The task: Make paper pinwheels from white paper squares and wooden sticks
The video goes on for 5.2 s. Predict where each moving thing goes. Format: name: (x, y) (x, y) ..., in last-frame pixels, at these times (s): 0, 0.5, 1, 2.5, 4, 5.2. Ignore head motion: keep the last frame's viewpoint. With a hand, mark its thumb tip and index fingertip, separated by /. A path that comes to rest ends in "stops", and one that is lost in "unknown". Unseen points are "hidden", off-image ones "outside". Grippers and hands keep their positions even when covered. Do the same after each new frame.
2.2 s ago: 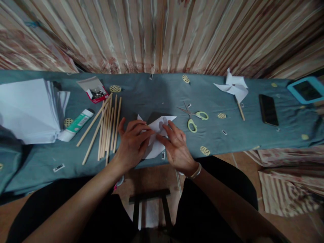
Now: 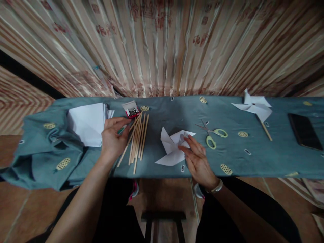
left hand: (129, 125)/(133, 122) (143, 129)/(146, 125) (161, 143)/(165, 136) (156, 135)/(156, 125) (134, 107)/(132, 109) (192, 154)/(188, 155)
right hand: (187, 155)/(178, 148) (189, 154)/(178, 145) (192, 150)/(185, 139) (190, 144)/(191, 132) (196, 143)/(193, 132) (193, 158)/(188, 152)

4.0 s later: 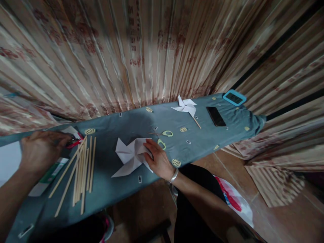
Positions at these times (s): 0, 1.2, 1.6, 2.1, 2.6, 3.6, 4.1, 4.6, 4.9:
small metal thumbtack: hidden (133, 168) (133, 174) (132, 173) (133, 172) (136, 164) (146, 152) (150, 153) (148, 156)
left hand: (69, 138)/(69, 140) (132, 168)/(135, 169) (134, 170)/(134, 177) (133, 170)/(135, 174) (133, 168)/(134, 175) (135, 167)/(137, 164) (117, 161)/(115, 153) (116, 163)/(116, 155) (128, 161)/(130, 157)
right hand: (145, 154)/(141, 144) (136, 171)/(132, 167) (134, 176)/(133, 174) (134, 174)/(132, 173) (133, 173)/(133, 175) (138, 162)/(136, 164) (147, 153)/(146, 155) (150, 154)/(151, 155) (147, 157)/(149, 157)

